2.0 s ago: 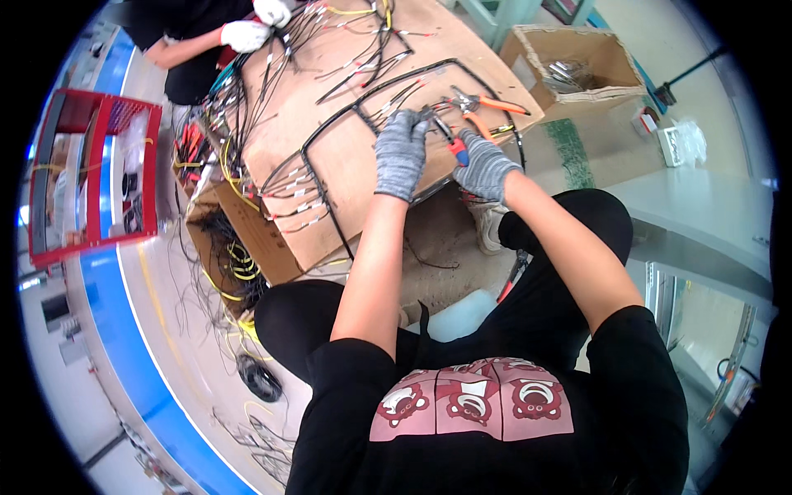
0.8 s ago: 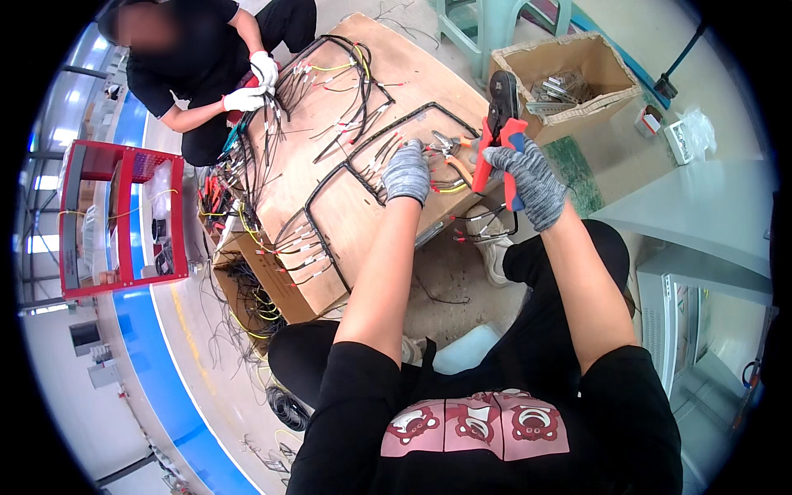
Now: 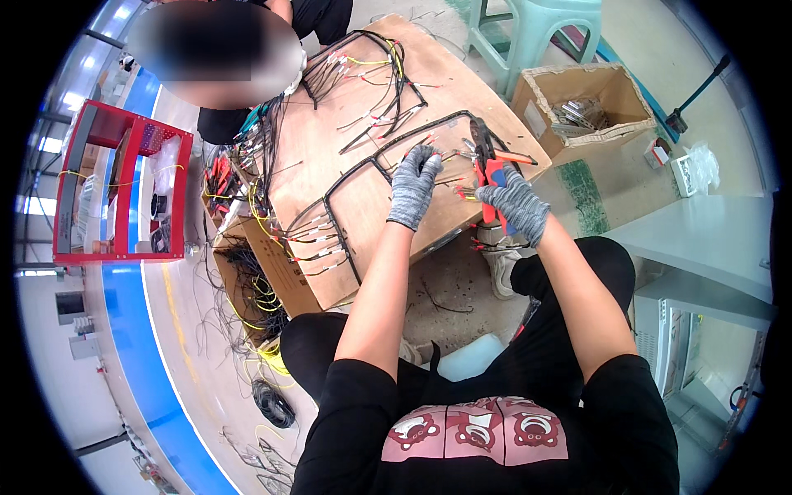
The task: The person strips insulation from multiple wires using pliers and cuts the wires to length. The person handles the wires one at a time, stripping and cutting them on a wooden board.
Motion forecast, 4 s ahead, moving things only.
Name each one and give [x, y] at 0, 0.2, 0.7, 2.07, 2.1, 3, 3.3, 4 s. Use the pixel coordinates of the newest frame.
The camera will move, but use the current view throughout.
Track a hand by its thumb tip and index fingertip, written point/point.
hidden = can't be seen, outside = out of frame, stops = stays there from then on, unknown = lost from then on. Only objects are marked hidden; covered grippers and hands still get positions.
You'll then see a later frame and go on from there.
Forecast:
red and blue crimping pliers: [488, 168] [473, 177] [470, 185] [469, 181] [469, 181] [481, 170] [484, 164] [473, 183]
right hand: [478, 191]/[484, 171] [467, 204]/[474, 178] [462, 208]/[473, 186] [471, 207]/[481, 193] [472, 207]/[480, 188] [467, 191]/[473, 181] [469, 187]/[477, 175] [468, 210]/[477, 181]

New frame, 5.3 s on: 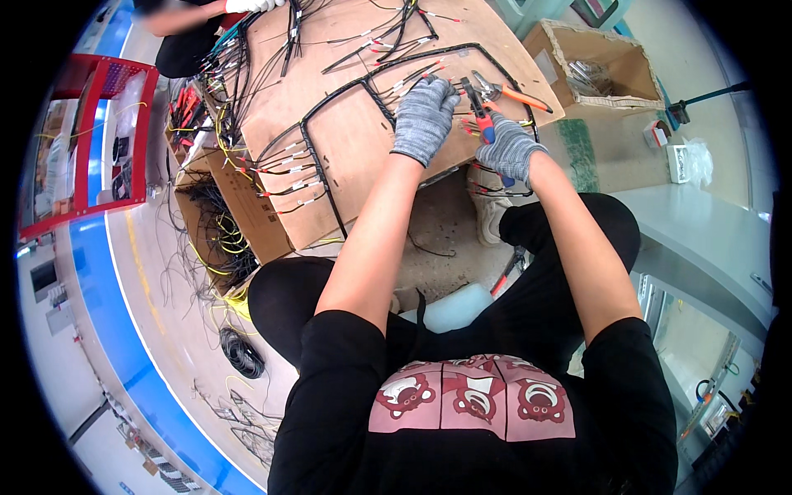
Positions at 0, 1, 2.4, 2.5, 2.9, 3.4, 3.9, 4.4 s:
red and blue crimping pliers: [481, 119] [533, 92] [485, 116] [486, 115] [485, 116] [484, 118] [494, 109] [552, 96]
left hand: [455, 96]/[447, 93] [457, 83]/[447, 81] [457, 89]/[452, 85] [458, 89]/[452, 85] [459, 88]/[454, 86] [461, 89]/[452, 87] [458, 87]/[452, 81] [466, 117]/[461, 106]
right hand: [483, 149]/[492, 136] [518, 100]/[514, 96] [477, 139]/[477, 125] [477, 141]/[479, 124] [477, 141]/[481, 126] [475, 144]/[484, 128] [483, 126]/[492, 112] [533, 104]/[527, 88]

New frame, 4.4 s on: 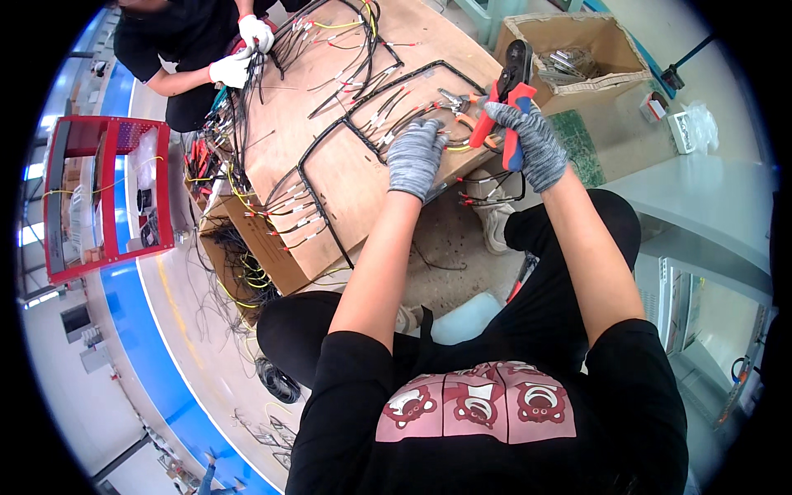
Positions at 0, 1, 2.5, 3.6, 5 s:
red and blue crimping pliers: [510, 98] [452, 148] [454, 149] [495, 97] [375, 173]
black wire harness with red tips: [364, 140] [364, 135] [362, 136] [335, 137] [335, 137]
left hand: [443, 135]/[437, 126] [420, 125]/[415, 124] [428, 130]/[418, 128] [409, 137]/[407, 123] [336, 233]/[335, 220]
right hand: [489, 111]/[487, 95] [445, 173]/[452, 163] [454, 172]/[464, 148] [492, 106]/[482, 85] [381, 217]/[349, 162]

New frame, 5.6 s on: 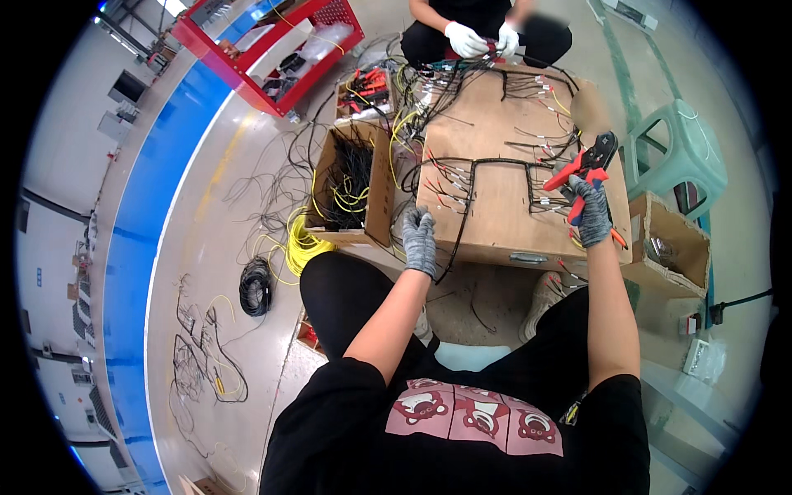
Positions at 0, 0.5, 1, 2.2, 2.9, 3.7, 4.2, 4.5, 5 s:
red and blue crimping pliers: [584, 171] [553, 179] [526, 205] [512, 228] [514, 229] [512, 228] [512, 232] [507, 225] [516, 208]
left hand: [428, 214]/[425, 207] [432, 206]/[432, 200] [467, 199]/[468, 195] [492, 207]/[487, 206] [491, 208]/[485, 208] [491, 208]/[485, 208] [491, 211]/[485, 210] [477, 205]/[473, 203] [455, 183]/[457, 180]
right hand: [574, 179]/[573, 168] [539, 195]/[539, 176] [513, 227]/[514, 202] [505, 250]/[506, 239] [510, 252]/[513, 234] [508, 252]/[511, 238] [510, 249]/[517, 232] [499, 246]/[504, 233] [508, 227]/[516, 220]

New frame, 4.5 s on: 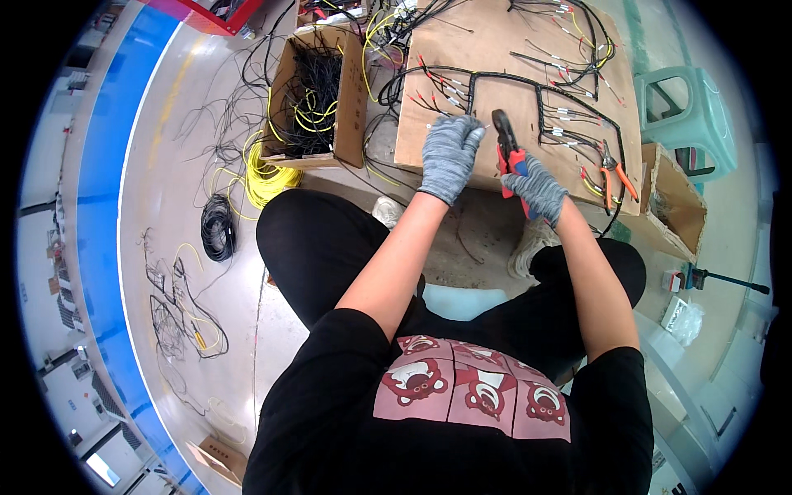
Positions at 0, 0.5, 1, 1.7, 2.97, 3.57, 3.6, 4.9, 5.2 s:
red and blue crimping pliers: [510, 153] [525, 136] [516, 145] [516, 148] [518, 142] [527, 135] [525, 135] [523, 147] [521, 147]
left hand: [478, 128]/[472, 125] [449, 98]/[452, 95] [497, 117]/[491, 116] [501, 121]/[490, 117] [478, 118]/[472, 112] [454, 99]/[453, 96] [458, 99]/[457, 96] [503, 122]/[494, 116] [502, 121]/[495, 115]
right hand: [500, 178]/[504, 161] [515, 159]/[522, 149] [508, 166]/[512, 155] [513, 172]/[517, 151] [508, 166]/[513, 149] [518, 159]/[517, 143] [516, 158]/[516, 143] [520, 171]/[523, 155] [518, 171]/[525, 154]

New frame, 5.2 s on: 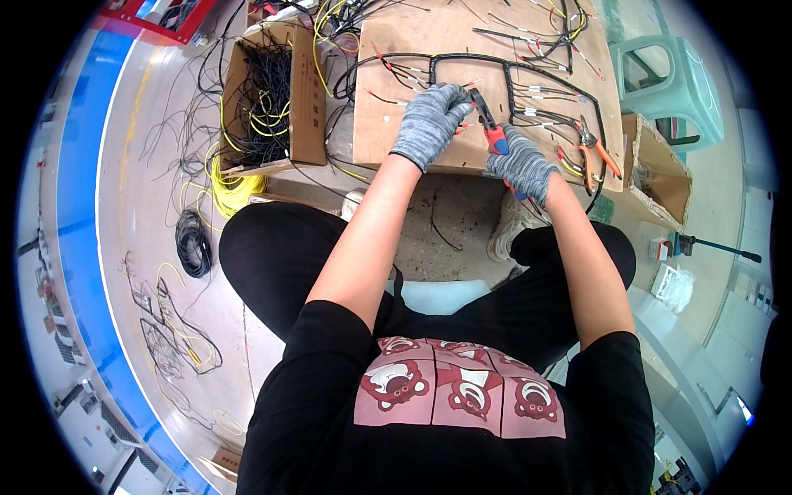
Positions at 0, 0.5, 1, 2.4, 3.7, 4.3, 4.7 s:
red and blue crimping pliers: [493, 131] [497, 130] [492, 134] [506, 117] [488, 120] [490, 117] [502, 113]
left hand: [469, 106]/[461, 98] [467, 103]/[459, 99] [470, 108]/[461, 99] [466, 89]/[465, 85] [466, 89]/[456, 88] [441, 85]/[434, 82] [372, 100]/[367, 98]
right hand: [490, 158]/[497, 138] [489, 156]/[494, 143] [487, 163]/[492, 149] [492, 138]/[500, 124] [483, 144]/[493, 131] [480, 139]/[487, 120] [490, 133]/[498, 120]

